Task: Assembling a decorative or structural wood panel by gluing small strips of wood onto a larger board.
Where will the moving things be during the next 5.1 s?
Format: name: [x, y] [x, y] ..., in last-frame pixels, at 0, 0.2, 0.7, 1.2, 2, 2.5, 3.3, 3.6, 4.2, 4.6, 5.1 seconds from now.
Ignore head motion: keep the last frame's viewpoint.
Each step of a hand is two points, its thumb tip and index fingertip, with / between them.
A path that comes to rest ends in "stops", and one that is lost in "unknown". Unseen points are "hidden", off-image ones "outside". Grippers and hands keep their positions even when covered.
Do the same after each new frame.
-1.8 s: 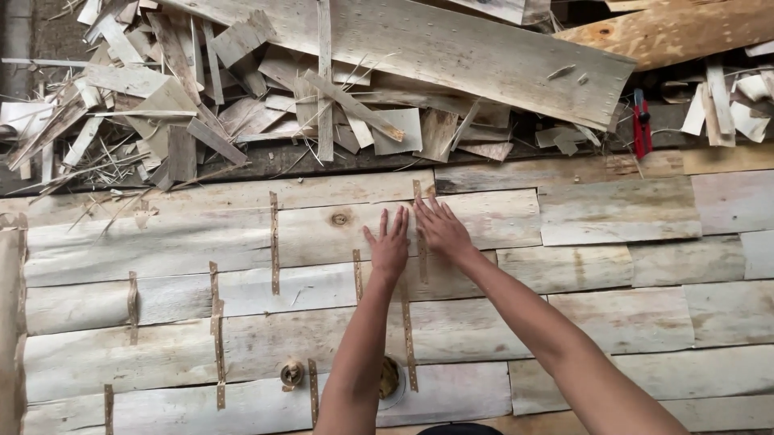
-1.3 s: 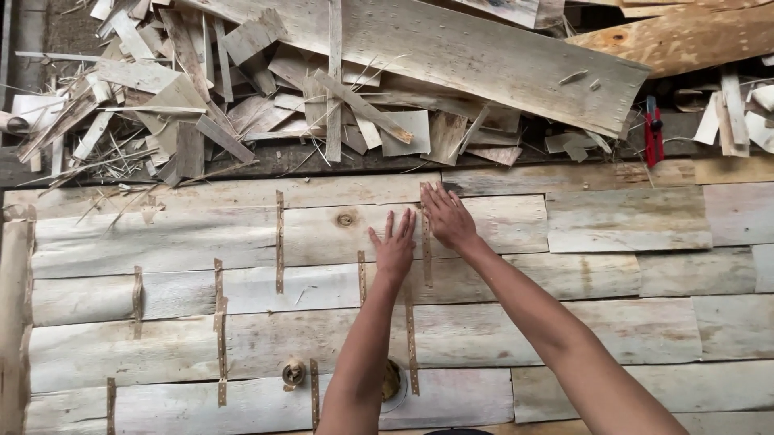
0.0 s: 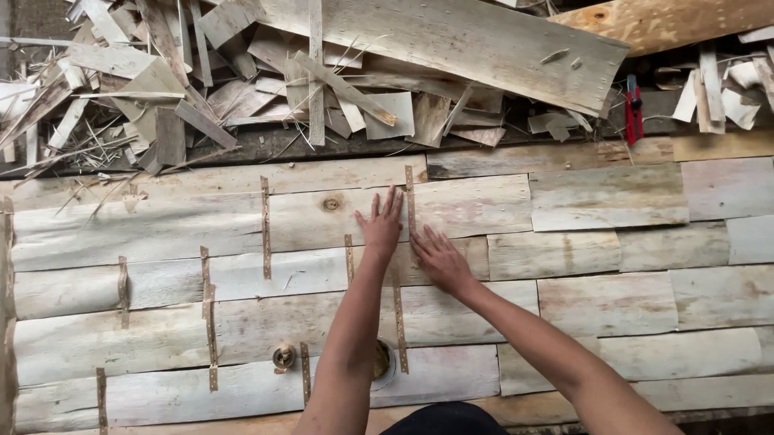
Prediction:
small roll of brown paper tape: [284, 356] [284, 356] [284, 356] [284, 356] [282, 357] [324, 366] [336, 380] [335, 381] [325, 374] stops
left hand: [401, 229]/[402, 195] [400, 228]/[402, 195] [398, 231]/[400, 198] [366, 296]/[351, 283] [290, 377]/[275, 357] [330, 387]/[322, 364] [339, 400]/[328, 370] [344, 404]/[331, 369] [334, 397]/[321, 375] [339, 400]/[339, 380] [345, 392]/[339, 382]
right hand: [417, 261]/[406, 240] [423, 272]/[408, 252] [425, 291]/[414, 273] [412, 304]/[413, 294] [391, 380]/[392, 378] [342, 420]/[337, 394] [332, 418]/[336, 397] [335, 415]/[342, 408] [341, 405]/[345, 398] [336, 412]/[350, 382] [340, 411]/[343, 393]

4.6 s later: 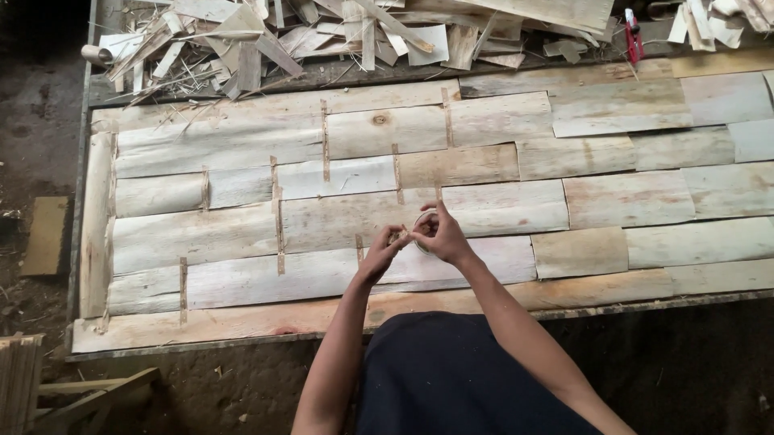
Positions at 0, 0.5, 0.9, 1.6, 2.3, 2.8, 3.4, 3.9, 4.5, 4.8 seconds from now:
short brown tape strip: hidden [410, 234] [415, 230] [486, 219] [437, 233] [438, 230] [436, 229] [438, 230] [444, 228] [490, 162]
left hand: [409, 236]/[406, 229] [412, 235]/[404, 237] [409, 229]/[405, 219] [396, 242]/[381, 222] [427, 259]/[439, 243] [444, 273]/[446, 236] [446, 267]/[444, 230] [448, 265]/[441, 228] [446, 258]/[440, 225] [456, 232]/[450, 201]
right hand: [410, 237]/[420, 213] [412, 241]/[414, 226] [415, 230]/[424, 222] [472, 219]/[490, 212] [442, 230]/[444, 229] [451, 232]/[450, 232] [447, 232]/[451, 234] [446, 235]/[451, 233] [457, 223]/[456, 232] [507, 156]/[503, 158]

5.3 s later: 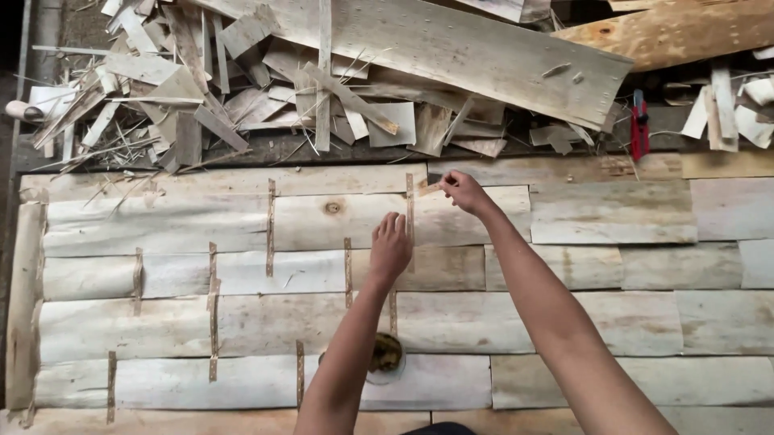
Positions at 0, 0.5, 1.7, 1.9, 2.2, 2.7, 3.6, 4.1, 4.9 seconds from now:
small roll of brown paper tape: [327, 358] [327, 358] [327, 358] [327, 358] [327, 358] [327, 358] [357, 380] [367, 385] [359, 394]
left hand: [405, 240]/[405, 218] [422, 210]/[420, 182] [408, 233]/[409, 209] [370, 273]/[371, 253] [298, 353]/[298, 336] [322, 380]/[306, 359] [364, 408]/[348, 376] [371, 398]/[373, 389] [368, 399]/[373, 396]
right hand: [441, 184]/[441, 186] [437, 166]/[438, 169] [431, 196]/[417, 179] [432, 198]/[422, 176] [429, 208]/[416, 183] [394, 299]/[391, 306] [358, 410]/[358, 388] [367, 411]/[373, 390] [361, 430]/[373, 403]

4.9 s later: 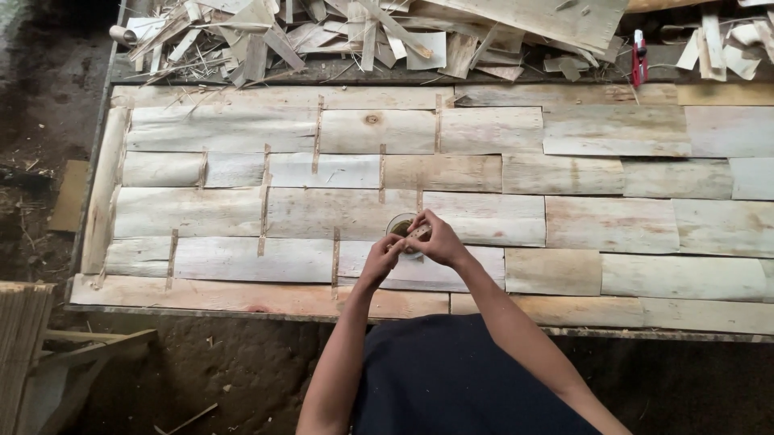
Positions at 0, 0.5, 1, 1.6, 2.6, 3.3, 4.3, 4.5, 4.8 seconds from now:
small roll of brown paper tape: [395, 247] [397, 249] [395, 244] [364, 247] [351, 262] stops
short brown tape strip: [416, 233] [421, 235] [407, 235] [441, 220] [404, 235] [406, 231] [403, 236] [406, 235] [412, 238]
left hand: [405, 240]/[409, 242] [404, 244]/[407, 247] [401, 242]/[404, 244] [383, 248]/[365, 238] [397, 251]/[388, 239] [408, 261]/[415, 240] [414, 268]/[416, 234] stops
right hand: [402, 245]/[412, 229] [408, 245]/[415, 225] [401, 245]/[409, 229] [426, 219]/[445, 207] [411, 235]/[418, 227] [418, 239]/[423, 233] [420, 239]/[417, 250] [420, 239]/[417, 248] [424, 239]/[422, 254]

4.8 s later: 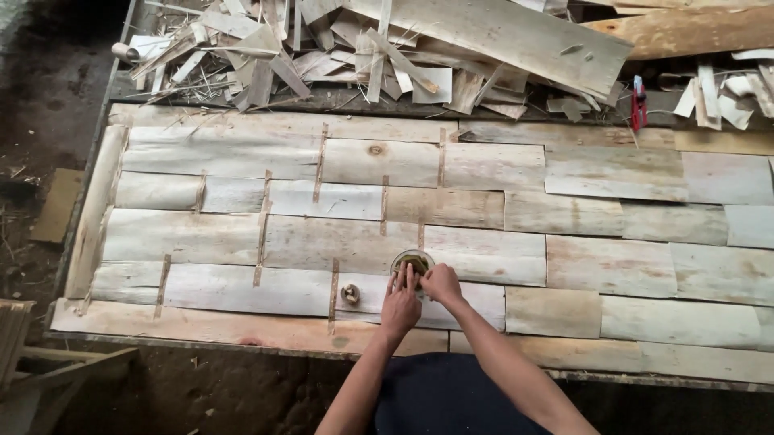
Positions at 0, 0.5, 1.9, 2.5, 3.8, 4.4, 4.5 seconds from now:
short brown tape strip: [415, 275] [459, 237] [454, 134] [460, 135] stops
left hand: [415, 301]/[415, 273] [425, 301]/[421, 260] [440, 148]/[447, 127] [446, 146]/[458, 122] stops
right hand: [427, 277]/[425, 294] [471, 236]/[469, 238] [472, 133]/[470, 136] [471, 130]/[469, 133] [476, 131]/[465, 120] [464, 146]/[461, 127] [463, 142]/[462, 127]

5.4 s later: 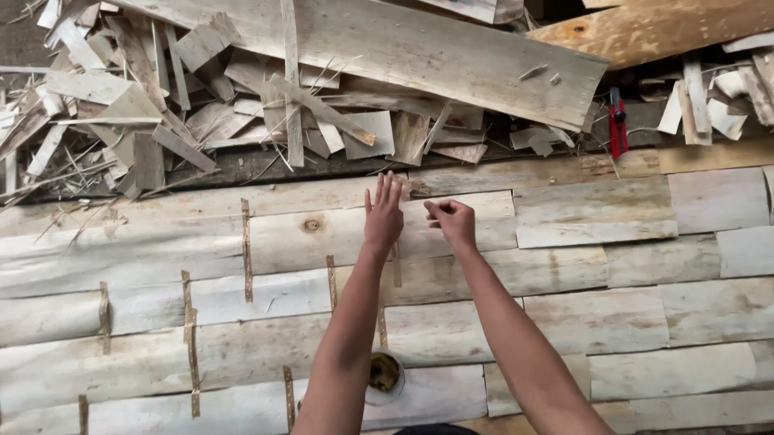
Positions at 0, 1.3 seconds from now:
left hand: [394, 213]/[401, 181] [322, 420]/[315, 391]
right hand: [425, 203]/[430, 205] [414, 402]/[412, 405]

